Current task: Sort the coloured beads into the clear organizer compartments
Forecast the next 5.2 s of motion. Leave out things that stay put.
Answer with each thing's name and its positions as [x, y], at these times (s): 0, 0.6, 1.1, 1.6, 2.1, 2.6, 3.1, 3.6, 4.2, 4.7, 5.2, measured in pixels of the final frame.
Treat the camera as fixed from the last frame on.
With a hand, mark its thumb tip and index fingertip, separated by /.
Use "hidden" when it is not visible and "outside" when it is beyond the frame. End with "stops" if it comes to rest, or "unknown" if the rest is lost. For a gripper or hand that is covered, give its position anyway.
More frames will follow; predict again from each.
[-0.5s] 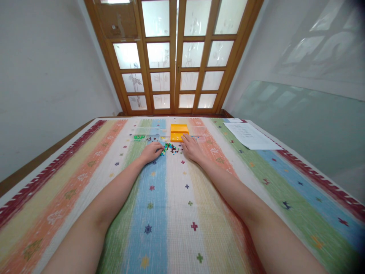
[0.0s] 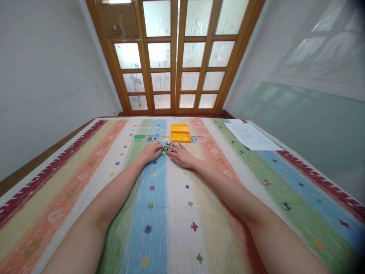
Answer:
left hand: [162, 150]/[165, 150] [162, 150]/[165, 150] [162, 150]/[165, 150] [162, 150]/[165, 151] [162, 150]/[165, 151] [162, 150]/[165, 151] [162, 150]/[165, 151] [162, 150]/[165, 151] [163, 150]/[166, 151] [169, 155]/[173, 154] [168, 152]/[172, 152]
right hand: [171, 158]/[165, 153] [171, 158]/[165, 154] [171, 158]/[164, 153] [171, 158]/[165, 153] [173, 153]/[168, 148] [184, 143]/[182, 137] [184, 143]/[183, 137] [176, 150]/[172, 144] [173, 155]/[167, 152] [176, 149]/[172, 149] [176, 150]/[172, 149]

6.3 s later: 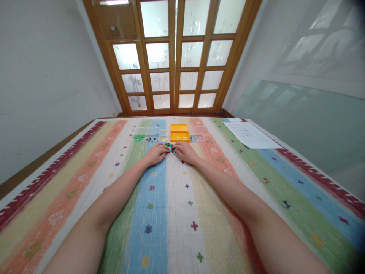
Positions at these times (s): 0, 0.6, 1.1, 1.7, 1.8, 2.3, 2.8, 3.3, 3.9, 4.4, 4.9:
left hand: [166, 154]/[172, 154] [165, 152]/[172, 150] [167, 153]/[172, 153] [154, 142]/[158, 138] [152, 142]/[156, 138] [156, 145]/[160, 142] [162, 149]/[166, 148] [163, 150]/[167, 150] stops
right hand: [175, 150]/[171, 149] [175, 150]/[171, 149] [174, 150]/[171, 149] [175, 150]/[171, 149] [175, 150]/[171, 149] [175, 150]/[171, 149] [174, 155]/[173, 154] [176, 152]/[175, 152] [197, 137]/[193, 136] [201, 136]/[197, 133] [200, 136]/[198, 133]

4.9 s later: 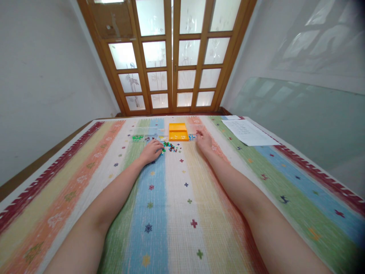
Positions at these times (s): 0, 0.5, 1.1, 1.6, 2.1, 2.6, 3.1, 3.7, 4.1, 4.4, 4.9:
left hand: [162, 150]/[166, 150] [162, 151]/[166, 150] [164, 152]/[169, 152] [160, 147]/[165, 146] [155, 142]/[156, 142] [157, 148]/[158, 149] [155, 148]/[157, 148] [146, 140]/[148, 139] [137, 138]/[138, 136] [136, 140]/[136, 134] [151, 142]/[152, 140]
right hand: [198, 134]/[196, 131] [195, 136]/[193, 133] [191, 137]/[188, 135] [180, 145]/[176, 146] stops

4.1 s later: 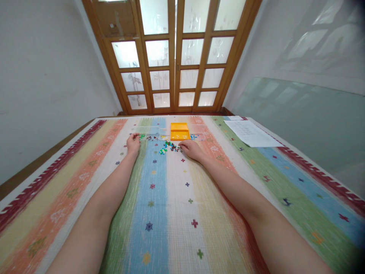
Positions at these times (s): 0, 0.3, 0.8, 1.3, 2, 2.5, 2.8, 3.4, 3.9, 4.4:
left hand: [139, 137]/[140, 135] [138, 139]/[138, 133] [152, 141]/[154, 139] [166, 150]/[167, 143] [168, 147]/[169, 143] [170, 148]/[171, 144] [170, 148]/[171, 144] [165, 150]/[167, 144] [161, 150]/[163, 143] [157, 148]/[158, 143]
right hand: [182, 147]/[178, 147] [182, 147]/[178, 147] [182, 145]/[180, 146] [174, 152]/[178, 145] [173, 150]/[174, 144] [173, 151]/[173, 144] [173, 151]/[172, 143] [176, 149]/[177, 142] [173, 148]/[177, 146] [179, 148]/[180, 144]

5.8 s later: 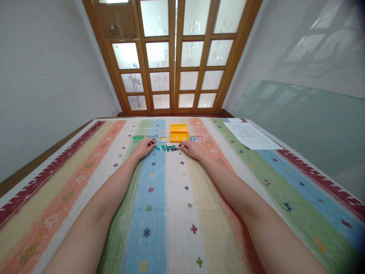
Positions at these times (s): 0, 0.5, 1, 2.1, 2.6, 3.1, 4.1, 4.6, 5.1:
left hand: [155, 145]/[155, 146] [164, 148]/[165, 149] [160, 145]/[161, 147] [154, 147]/[158, 147] [156, 149]/[158, 149] [156, 149]/[158, 149] [159, 148]/[160, 149] [156, 145]/[159, 144] [151, 139]/[153, 139]
right hand: [181, 147]/[180, 147] [175, 149]/[174, 149] [169, 158]/[165, 157] [170, 154]/[165, 151] [183, 140]/[180, 136] [182, 142]/[181, 136] [180, 143]/[178, 139] [177, 148]/[174, 148] [176, 151]/[174, 151]

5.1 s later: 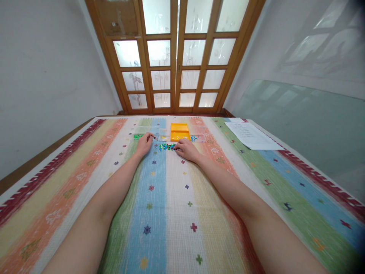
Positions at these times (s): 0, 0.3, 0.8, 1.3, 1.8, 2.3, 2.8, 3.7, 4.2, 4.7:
left hand: [152, 138]/[154, 137] [142, 134]/[143, 133] [137, 135]/[137, 131] [138, 135]/[138, 130] [141, 136]/[142, 131] [150, 139]/[152, 135] [152, 141]/[156, 138] stops
right hand: [176, 150]/[175, 150] [178, 149]/[175, 149] [178, 149]/[175, 149] [179, 148]/[176, 148] [179, 148]/[176, 148] [181, 148]/[178, 147] [179, 149]/[176, 149] [198, 133]/[196, 133] [201, 134]/[199, 131] [190, 136]/[186, 135]

